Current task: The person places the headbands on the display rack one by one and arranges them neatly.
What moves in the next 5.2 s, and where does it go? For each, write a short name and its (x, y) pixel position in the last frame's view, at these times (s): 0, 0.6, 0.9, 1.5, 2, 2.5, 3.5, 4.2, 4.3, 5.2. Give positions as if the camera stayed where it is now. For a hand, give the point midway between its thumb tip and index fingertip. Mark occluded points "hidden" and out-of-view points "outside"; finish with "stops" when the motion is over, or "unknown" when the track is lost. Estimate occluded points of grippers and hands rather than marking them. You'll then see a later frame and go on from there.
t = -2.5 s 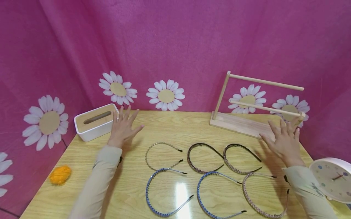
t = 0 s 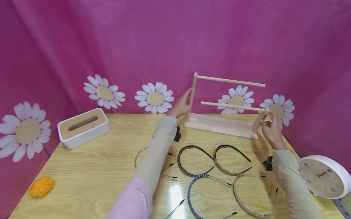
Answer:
wooden display rack: (222, 125) (197, 127) (186, 130) (173, 133) (168, 134) (162, 137) (148, 138) stops
black headband with champagne rhinestones: (214, 157) (214, 157) (214, 157) (214, 157) (214, 157) (214, 157) (214, 157) (214, 157) (214, 157) (221, 141)
left hand: (192, 98) (168, 101) (155, 104) (143, 124) (141, 131) (137, 135) stops
right hand: (264, 114) (238, 114) (227, 116) (216, 119) (212, 120) (210, 122) (217, 132) (220, 167) (220, 167) (224, 141)

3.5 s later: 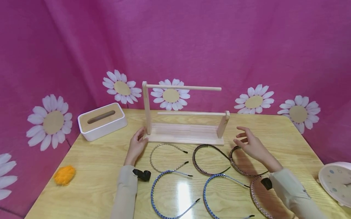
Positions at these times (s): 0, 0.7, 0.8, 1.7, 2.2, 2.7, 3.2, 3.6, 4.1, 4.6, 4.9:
black headband with champagne rhinestones: (231, 157) (231, 158) (230, 158) (239, 141) (244, 113) (241, 86) (219, 79) (188, 84) (157, 88) (151, 91) (150, 94)
right hand: (234, 132) (237, 168) (237, 168) (242, 142) (247, 121) (240, 97) (218, 90) (189, 94) (161, 94) (153, 98) (156, 106)

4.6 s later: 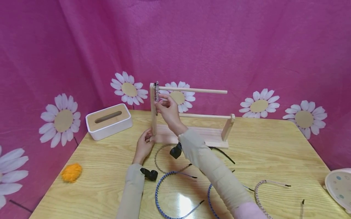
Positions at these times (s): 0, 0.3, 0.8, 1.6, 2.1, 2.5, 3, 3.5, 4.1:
black headband with purple rhinestones: (216, 148) (216, 148) (216, 148) (216, 148) (198, 159) (207, 154) (234, 143) (255, 131) (255, 106)
right hand: (159, 99) (162, 107) (179, 135) (205, 168) (206, 168) (214, 159) (235, 144) (256, 136) (255, 115)

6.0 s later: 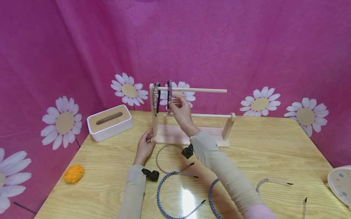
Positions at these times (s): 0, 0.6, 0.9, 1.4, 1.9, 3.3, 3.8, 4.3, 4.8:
black headband with purple rhinestones: (170, 92) (164, 93) (162, 94) (161, 97) stops
pale pink beaded headband: (259, 186) (259, 186) (259, 186) (259, 186) (259, 186) (259, 186) (259, 192) (255, 172) (256, 152)
right hand: (173, 99) (166, 98) (164, 99) (172, 111) (192, 137) (274, 209) (263, 201) (258, 176) (253, 149)

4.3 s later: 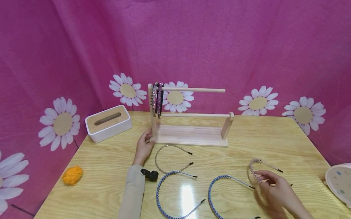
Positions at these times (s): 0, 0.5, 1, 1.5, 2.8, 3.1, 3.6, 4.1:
pale pink beaded headband: (253, 172) (254, 151) (255, 129) (250, 105) (201, 80) (181, 81) (168, 85) (165, 89)
right hand: (256, 175) (252, 148) (252, 127) (251, 106) (203, 85) (184, 85) (170, 90) (168, 92)

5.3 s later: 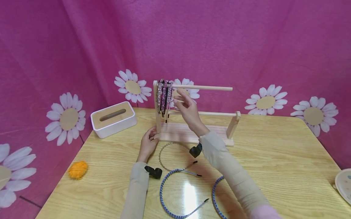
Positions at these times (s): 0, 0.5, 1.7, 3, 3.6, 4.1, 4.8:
blue beaded headband: (213, 196) (213, 196) (213, 196) (250, 160) (268, 132) (261, 114) (255, 81)
right hand: (179, 97) (196, 121) (228, 212) (251, 168) (267, 142) (259, 126) (253, 96)

